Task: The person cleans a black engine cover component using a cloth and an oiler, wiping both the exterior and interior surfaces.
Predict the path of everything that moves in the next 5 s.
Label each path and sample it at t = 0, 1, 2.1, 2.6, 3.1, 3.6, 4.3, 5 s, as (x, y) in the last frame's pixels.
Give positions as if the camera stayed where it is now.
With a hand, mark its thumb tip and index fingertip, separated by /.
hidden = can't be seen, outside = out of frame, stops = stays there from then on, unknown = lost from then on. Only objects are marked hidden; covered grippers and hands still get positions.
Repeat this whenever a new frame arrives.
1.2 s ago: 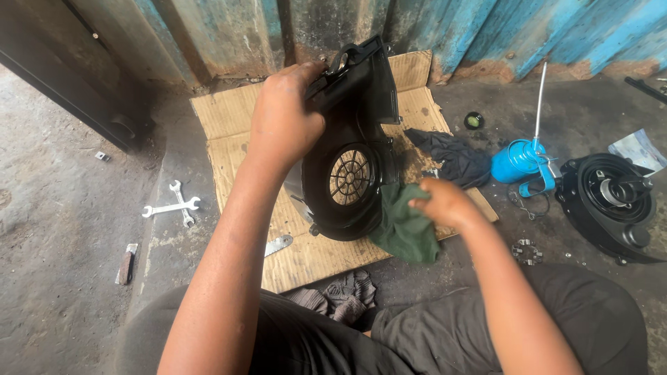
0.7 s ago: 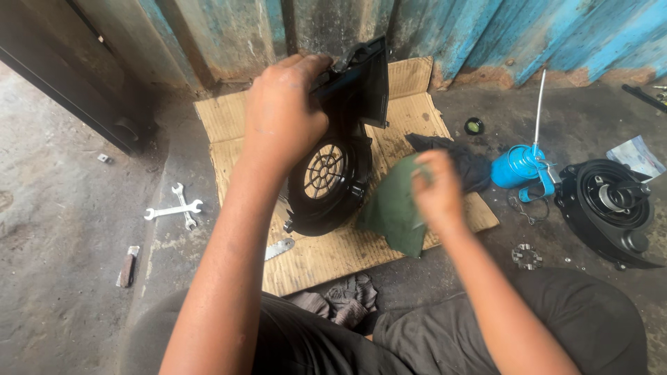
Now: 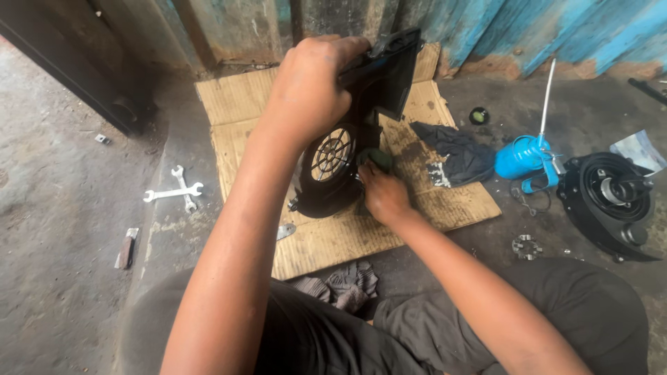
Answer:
black plastic engine cover with round grille: (349, 123) (349, 118) (339, 114) (331, 111) (342, 113) (341, 114) (357, 110) (360, 114)
green cloth: (375, 162) (372, 167) (345, 200) (342, 201) (365, 181) (427, 166) (420, 179) (379, 183)
left hand: (331, 80)/(363, 37) (322, 74)/(345, 29) (292, 75)/(312, 26) (301, 77)/(308, 23) (315, 74)/(323, 22) (307, 68)/(330, 13) (343, 97)/(355, 9) (343, 89)/(359, 40)
right hand: (368, 180)/(362, 168) (374, 197)/(362, 186) (338, 219)/(339, 221) (321, 219)/(321, 221) (350, 216)/(349, 211) (457, 155)/(458, 124) (454, 179)/(445, 159) (393, 197)/(367, 179)

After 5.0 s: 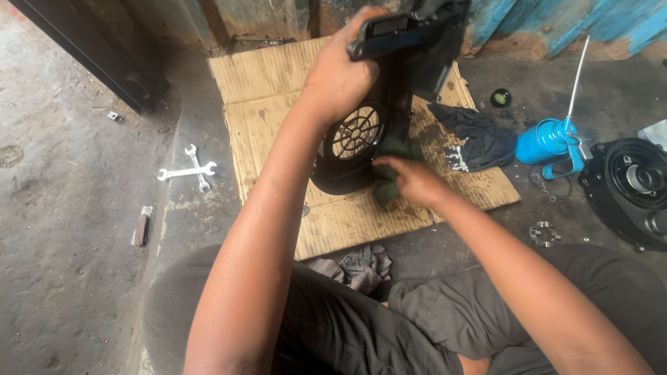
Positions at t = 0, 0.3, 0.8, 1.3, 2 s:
green cloth: (394, 169) (413, 162) (394, 159) (396, 155) (399, 172)
left hand: (364, 69)/(383, 16) (363, 66)/(376, 10) (374, 69)/(389, 11) (361, 68)/(375, 15) (368, 62)/(365, 26)
right hand: (407, 183)/(381, 164) (432, 153)/(414, 126) (401, 172)/(385, 139) (401, 173)/(389, 141) (417, 171)/(411, 133)

